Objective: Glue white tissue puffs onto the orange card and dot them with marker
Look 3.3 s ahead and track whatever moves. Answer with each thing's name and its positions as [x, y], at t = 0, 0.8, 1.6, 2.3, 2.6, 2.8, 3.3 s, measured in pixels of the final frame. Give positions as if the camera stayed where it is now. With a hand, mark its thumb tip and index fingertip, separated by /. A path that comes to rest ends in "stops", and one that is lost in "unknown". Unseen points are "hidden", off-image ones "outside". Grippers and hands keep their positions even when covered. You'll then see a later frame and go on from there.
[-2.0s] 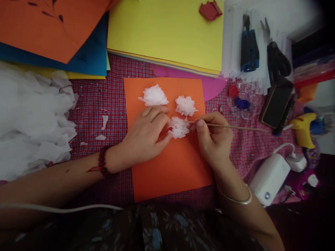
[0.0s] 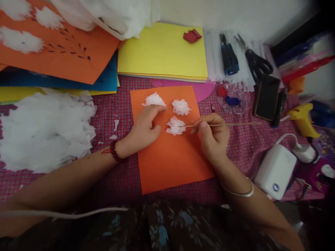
thin wooden stick: [222, 125] [216, 114] [217, 111] [214, 104] [215, 102] [222, 99] [194, 113]
left hand: [155, 125]/[168, 111] [155, 122]/[168, 113] [172, 157]/[176, 137] [150, 180]/[154, 170] [144, 178]/[149, 170] [141, 175]/[142, 165] [145, 186]/[148, 180]
right hand: [200, 121]/[196, 129] [204, 110]/[206, 113] [201, 110]/[203, 115] [209, 100]/[204, 108] [207, 101]/[204, 106] [214, 100]/[207, 99] [195, 121]/[188, 118]

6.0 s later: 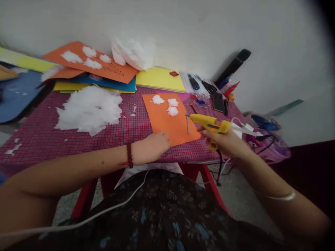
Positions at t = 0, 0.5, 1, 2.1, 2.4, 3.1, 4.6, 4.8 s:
yellow hot glue gun: [210, 125] [180, 120] [183, 120] [189, 124] [188, 122] [189, 122] [191, 115] [190, 117]
left hand: [163, 146]/[165, 148] [164, 159]/[164, 150] [166, 156]/[166, 151] [164, 153]/[164, 150] stops
right hand: [200, 132]/[199, 131] [173, 121]/[176, 123] [174, 120]/[181, 120] [178, 124]/[184, 124] [177, 122]/[180, 122] [177, 123]/[180, 123] [176, 116]/[180, 117] [177, 116]/[183, 119]

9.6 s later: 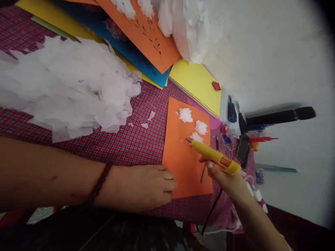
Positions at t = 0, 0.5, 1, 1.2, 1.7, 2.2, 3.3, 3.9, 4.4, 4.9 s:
yellow hot glue gun: [216, 157] [217, 158] [217, 160] [217, 160] [214, 160] [215, 157] [234, 156] outside [268, 166] [263, 169]
left hand: [162, 202]/[160, 201] [162, 201]/[161, 200] [162, 202]/[161, 200] [162, 202]/[161, 200] [162, 202]/[162, 200] [163, 201]/[163, 200] [162, 202]/[166, 198] [157, 184]/[165, 190] unknown
right hand: [203, 160]/[203, 161] [202, 161]/[207, 165] [203, 162]/[209, 169] [205, 164]/[203, 163] [202, 163]/[205, 166] [203, 160]/[209, 167] [228, 151]/[219, 155] outside [258, 167]/[261, 166] [253, 159]/[251, 155]

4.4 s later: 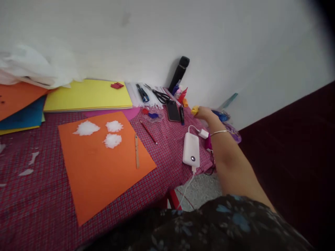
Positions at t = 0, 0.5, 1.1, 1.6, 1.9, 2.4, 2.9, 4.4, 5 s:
thin wooden stick: [137, 151] [137, 151] [136, 153] [127, 141] [127, 144] [129, 143] [127, 148] [134, 134] [131, 131]
yellow hot glue gun: [194, 111] [194, 115] [193, 119] stops
small white tissue scraps: [30, 164] [30, 164] [30, 164] [30, 164] [28, 161] [24, 175] [34, 173] hidden hidden
right hand: [192, 116]/[195, 113] [176, 116]/[176, 113] [141, 152]/[140, 153] [125, 141]/[129, 143] [121, 135]/[124, 141] [127, 136]/[127, 141] [123, 141]/[124, 145] [137, 124]/[138, 132] [131, 123]/[132, 130]

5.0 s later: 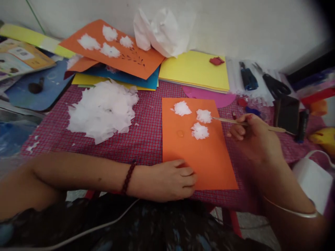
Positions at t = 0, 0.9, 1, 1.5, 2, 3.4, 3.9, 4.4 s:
left hand: [186, 195]/[189, 190] [190, 191]/[193, 187] [191, 191]/[192, 187] [191, 193]/[193, 188] [191, 196]/[196, 184] [186, 177]/[190, 172] stops
right hand: [245, 114]/[242, 122] [247, 118]/[238, 123] [246, 119]/[238, 123] [251, 117]/[240, 123] [242, 119]/[233, 124] unknown

